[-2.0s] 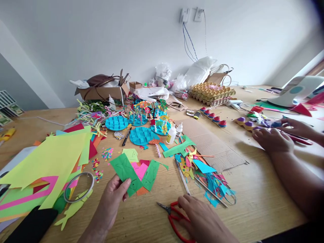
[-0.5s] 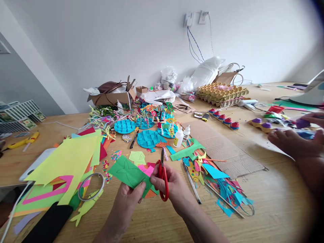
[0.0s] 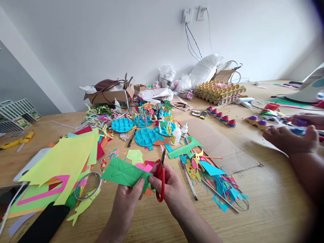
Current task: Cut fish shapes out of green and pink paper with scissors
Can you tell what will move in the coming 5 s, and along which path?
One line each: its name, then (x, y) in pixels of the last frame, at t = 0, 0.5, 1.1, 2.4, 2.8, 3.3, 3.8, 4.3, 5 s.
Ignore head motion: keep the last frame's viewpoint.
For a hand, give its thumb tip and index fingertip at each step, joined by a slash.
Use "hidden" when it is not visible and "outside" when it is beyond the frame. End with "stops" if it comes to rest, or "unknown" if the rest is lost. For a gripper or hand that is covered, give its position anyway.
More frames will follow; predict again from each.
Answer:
red-handled scissors: (161, 175) (158, 201) (156, 205) (158, 206) (160, 207) (160, 208) (160, 208) (161, 209) (161, 211)
green paper with fish outline: (126, 174) (112, 174) (118, 176) (123, 178) (124, 178) (125, 178) (127, 178) (129, 179) (129, 180)
left hand: (145, 179)/(142, 181) (134, 175)/(131, 186) (141, 176)/(141, 189) (144, 179)/(145, 190) (146, 180)/(146, 191) (147, 181)/(148, 192) (146, 181)/(147, 192) (148, 185)/(147, 195) (146, 183)/(144, 194)
right hand: (146, 179)/(154, 175) (148, 197)/(154, 205) (145, 202)/(150, 214) (148, 200)/(153, 215) (149, 201)/(155, 217) (150, 202)/(155, 218) (150, 205)/(156, 220) (151, 203)/(150, 219) (150, 209)/(161, 225)

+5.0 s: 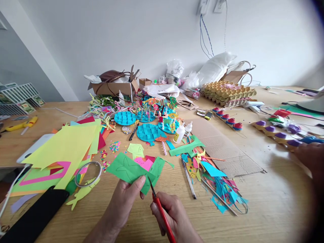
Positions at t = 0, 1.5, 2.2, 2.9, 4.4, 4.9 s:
green paper with fish outline: (130, 172) (133, 178) (133, 178) (135, 179) (137, 181) (138, 183)
left hand: (146, 177)/(144, 187) (147, 183)/(148, 184) (145, 178)/(147, 174) (147, 180)/(150, 175) (146, 181)/(150, 179) (146, 183)/(149, 182)

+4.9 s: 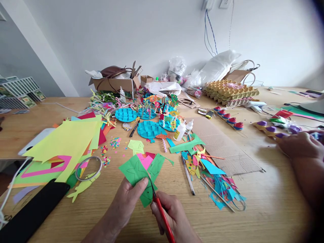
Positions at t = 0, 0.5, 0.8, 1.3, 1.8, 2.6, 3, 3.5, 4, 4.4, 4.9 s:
green paper with fish outline: (138, 178) (139, 179) (140, 180) (140, 182) (140, 183) (141, 185) stops
left hand: (146, 178)/(149, 177) (147, 179)/(150, 179) (149, 180)/(152, 178) (149, 181)/(151, 181) (148, 181)/(150, 185) (149, 182)/(149, 187) (149, 183)/(151, 189) (148, 183)/(148, 190) (145, 183)/(145, 189) (148, 182)/(147, 191) (148, 182)/(145, 192)

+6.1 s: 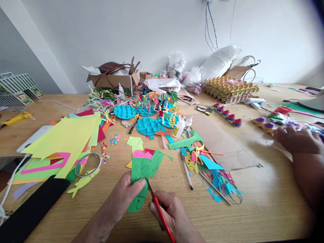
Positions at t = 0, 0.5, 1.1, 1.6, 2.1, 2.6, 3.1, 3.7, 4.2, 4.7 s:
red-handled scissors: (157, 205) (157, 206) (157, 206) (156, 207) (157, 208) (156, 208) (156, 207) (157, 205) (156, 209) (158, 212)
green paper with fish outline: (139, 183) (139, 183) (139, 184) (138, 185) (139, 187) (139, 187) (139, 188) (140, 190) (143, 189) (147, 186)
left hand: (147, 179)/(144, 187) (145, 176)/(145, 182) (145, 178)/(143, 184) (143, 178)/(142, 186) (144, 180)/(141, 190) (144, 177)/(145, 186) (144, 177)/(147, 182) (145, 173)/(145, 174) (145, 173)/(143, 172) (147, 172)/(147, 168)
right hand: (146, 205)/(161, 215) (145, 204)/(159, 216) (146, 203)/(161, 215) (144, 206)/(159, 215) (144, 208)/(160, 216) (146, 206)/(161, 214) (146, 206)/(161, 214) (143, 201)/(154, 213) (140, 197)/(137, 213) (145, 190)/(140, 209)

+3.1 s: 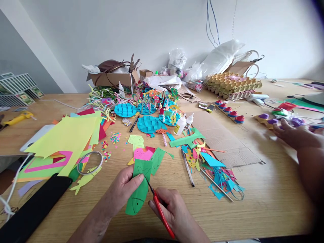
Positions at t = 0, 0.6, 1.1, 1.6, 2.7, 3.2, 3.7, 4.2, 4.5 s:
red-handled scissors: (157, 204) (158, 202) (157, 206) (160, 208) (163, 216) (162, 217) (162, 218) stops
green paper with fish outline: (140, 186) (142, 187) (144, 186) (148, 184) (152, 181) (151, 180) (150, 181) (151, 184) (150, 185)
left hand: (145, 175)/(148, 180) (146, 171)/(146, 172) (146, 171)/(144, 170) (147, 169)/(148, 166) (148, 167)/(148, 171) (146, 168)/(147, 169) (145, 166)/(146, 167) (146, 169)/(148, 167) (147, 169)/(148, 166)
right hand: (147, 203)/(162, 211) (145, 198)/(155, 210) (141, 194)/(138, 210) (146, 187)/(142, 206) (151, 188)/(149, 202) (146, 185)/(150, 202) (146, 186)/(147, 204) (147, 185)/(144, 202) (148, 188)/(144, 203)

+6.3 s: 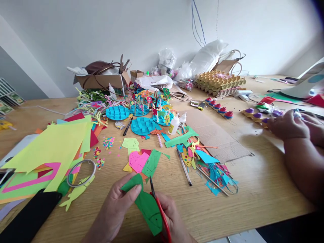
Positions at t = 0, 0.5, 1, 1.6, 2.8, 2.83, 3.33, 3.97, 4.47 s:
red-handled scissors: (159, 207) (177, 194) (161, 174) (158, 164) (145, 195) (145, 195) (146, 195) stops
green paper with fish outline: (146, 202) (125, 202) (137, 186) (121, 170) stops
left hand: (141, 184)/(142, 183) (135, 184)/(133, 185) (138, 183)/(142, 184) (136, 169)/(136, 180) (131, 163)/(134, 162) (131, 163)/(134, 161) (132, 162)/(135, 161) (134, 164)/(137, 161) (132, 165)/(138, 168)
right hand: (152, 202)/(155, 216) (165, 192)/(169, 198) (152, 181)/(155, 178) (144, 165)/(149, 163) (137, 187)/(141, 206) (137, 187)/(141, 206) (138, 187)/(142, 206) (140, 187)/(143, 207) (140, 187)/(145, 205)

